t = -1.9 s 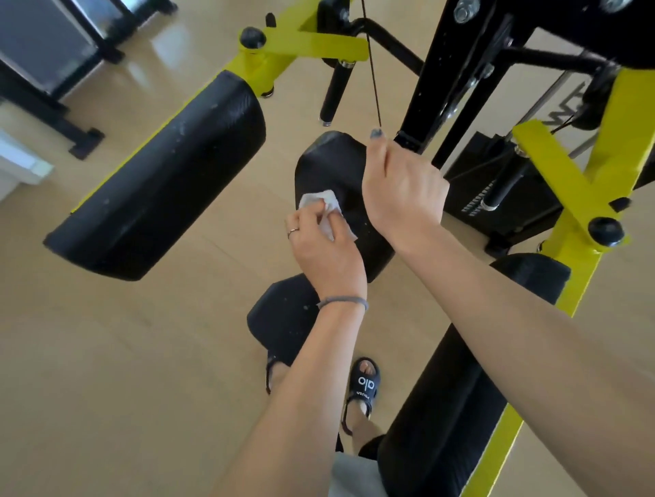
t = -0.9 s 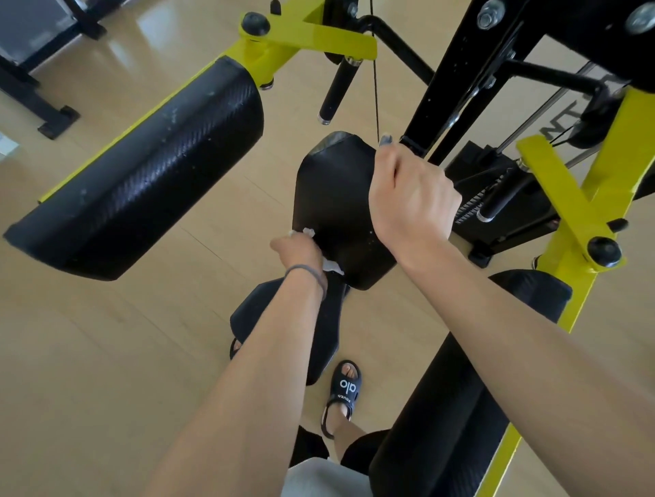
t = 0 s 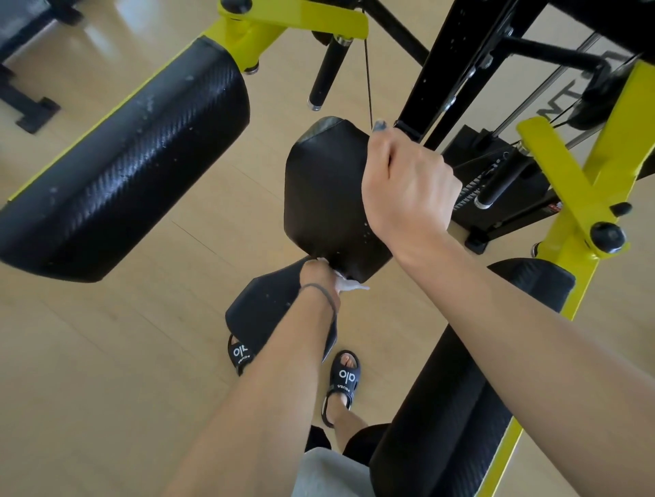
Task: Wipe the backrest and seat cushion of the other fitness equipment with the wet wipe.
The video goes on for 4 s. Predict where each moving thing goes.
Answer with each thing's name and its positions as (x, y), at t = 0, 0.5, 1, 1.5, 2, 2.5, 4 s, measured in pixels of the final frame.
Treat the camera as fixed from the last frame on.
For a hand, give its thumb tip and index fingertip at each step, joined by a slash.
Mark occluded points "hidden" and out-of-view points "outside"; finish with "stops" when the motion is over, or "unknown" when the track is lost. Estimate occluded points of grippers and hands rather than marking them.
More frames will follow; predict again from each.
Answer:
white wet wipe: (345, 281) (325, 260) (348, 226) (372, 218) (381, 216) (436, 182) (382, 281)
left hand: (363, 258)/(323, 258) (310, 236)/(292, 238) (320, 230)/(320, 226) (357, 219)/(364, 221) (378, 220)/(382, 220) (425, 212)/(434, 213) (329, 262)/(367, 289)
right hand: (391, 124)/(395, 175) (389, 125)/(383, 170) (400, 119)/(391, 179) (434, 140)/(382, 164) (438, 179)/(389, 186) (462, 187)/(409, 185) (389, 288)/(379, 269)

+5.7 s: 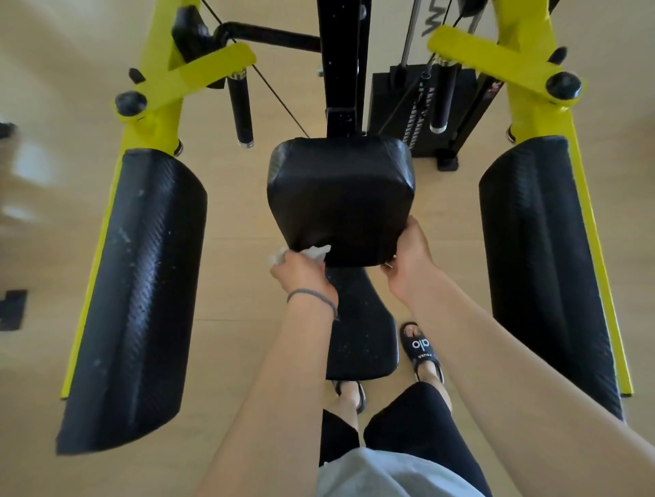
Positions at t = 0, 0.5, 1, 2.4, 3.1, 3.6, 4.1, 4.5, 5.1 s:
white wet wipe: (305, 254) (372, 276) (317, 279) (383, 154) (369, 131) (342, 144) (343, 134) (345, 156) (357, 117)
left hand: (293, 254)/(300, 251) (367, 275)/(367, 268) (304, 253)/(309, 251) (385, 168)/(388, 165) (345, 122)/(355, 132) (351, 151)/(341, 141) (348, 150)/(340, 145) (358, 148)/(344, 142) (344, 113)/(345, 117)

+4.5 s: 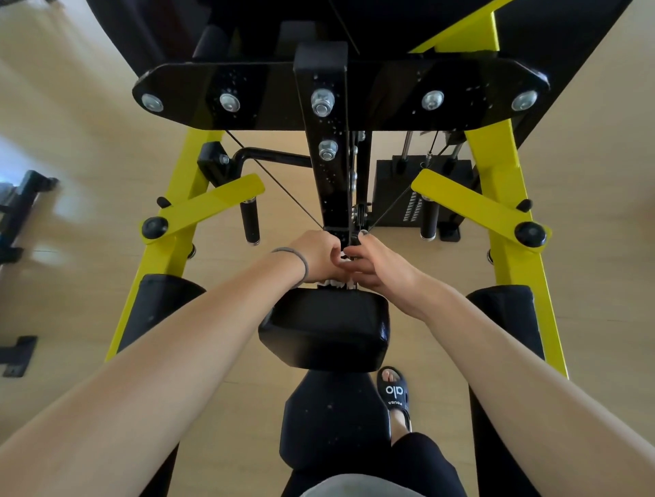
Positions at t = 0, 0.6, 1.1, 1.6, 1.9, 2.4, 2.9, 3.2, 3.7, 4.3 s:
white wet wipe: (336, 279) (349, 239) (341, 234) (330, 261) (305, 137) (330, 125) (330, 133) (278, 88) (326, 76) (329, 24)
left hand: (347, 273)/(335, 265) (337, 236)/(338, 238) (325, 231)/(328, 237) (323, 259)/(320, 258) (307, 143)/(300, 142) (345, 127)/(338, 135) (328, 132)/(320, 133) (276, 102)/(273, 103) (319, 79)/(319, 102) (318, 54)/(329, 51)
right hand: (358, 234)/(344, 249) (355, 234)/(346, 243) (356, 231)/(347, 235) (359, 224)/(353, 233) (384, 144)/(367, 127) (362, 123)/(348, 98) (365, 93)/(355, 76) (379, 86)/(353, 76) (389, 88)/(348, 83) (385, 85)/(354, 79)

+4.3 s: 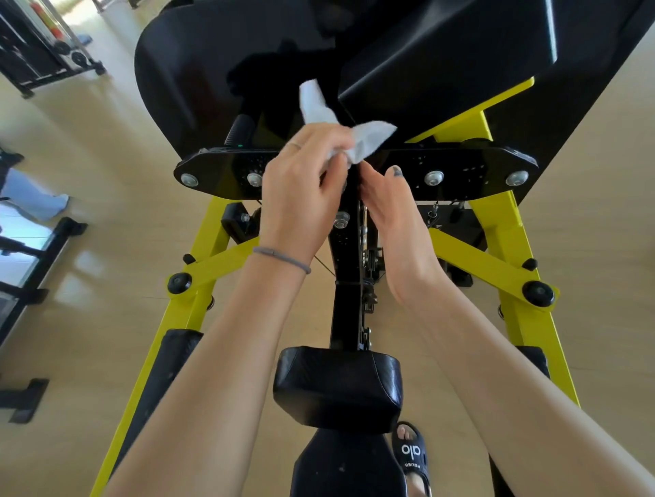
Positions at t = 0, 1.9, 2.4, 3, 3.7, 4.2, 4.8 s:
white wet wipe: (343, 128) hidden hidden (409, 206) (419, 194) (440, 192) (474, 206)

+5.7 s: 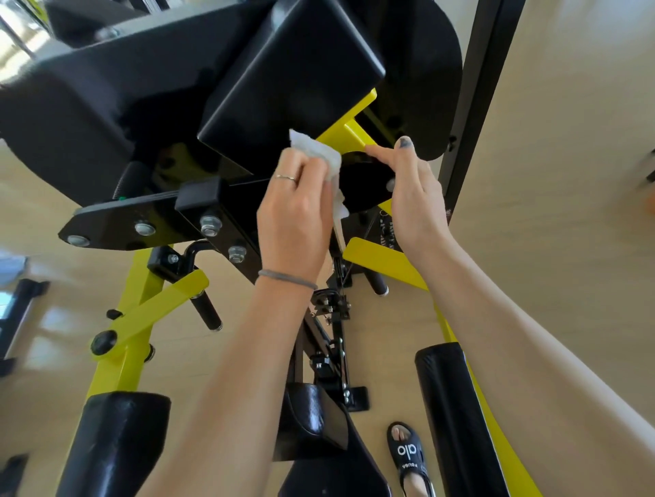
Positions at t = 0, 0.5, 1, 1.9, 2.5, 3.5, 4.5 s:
white wet wipe: (321, 164) (327, 153) (273, 154) (184, 208) hidden (83, 221) (106, 220)
left hand: (316, 169)/(313, 185) (325, 169)/(328, 168) (270, 195)/(289, 185) (178, 202)/(183, 206) (186, 213)/(189, 213) (72, 215)/(79, 224) (96, 218)/(98, 218)
right hand: (408, 146)/(366, 145) (402, 148)/(365, 147) (387, 147)/(360, 160) (191, 200)/(192, 172) (192, 204)/(194, 174) (178, 204)/(197, 172) (184, 206)/(196, 172)

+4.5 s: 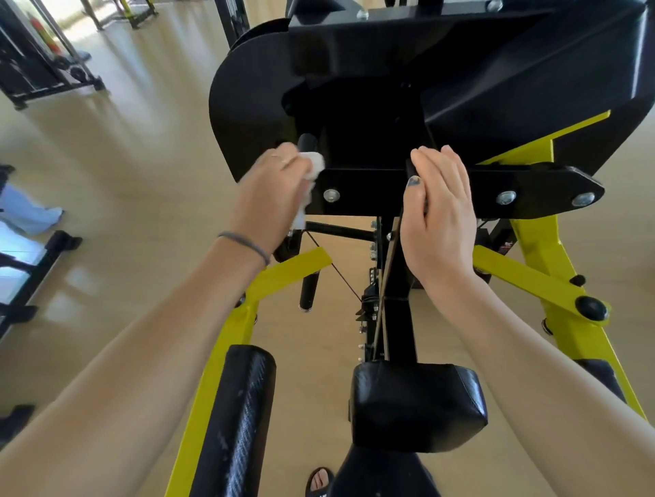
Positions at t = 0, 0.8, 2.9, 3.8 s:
white wet wipe: (308, 179) (303, 209) (439, 284) (478, 289)
left hand: (301, 176)/(300, 176) (297, 201)/(293, 211) (432, 281)/(431, 278) (475, 279)/(467, 275)
right hand: (423, 178)/(421, 151) (419, 177)/(420, 150) (572, 258)/(557, 248) (540, 273)/(524, 263)

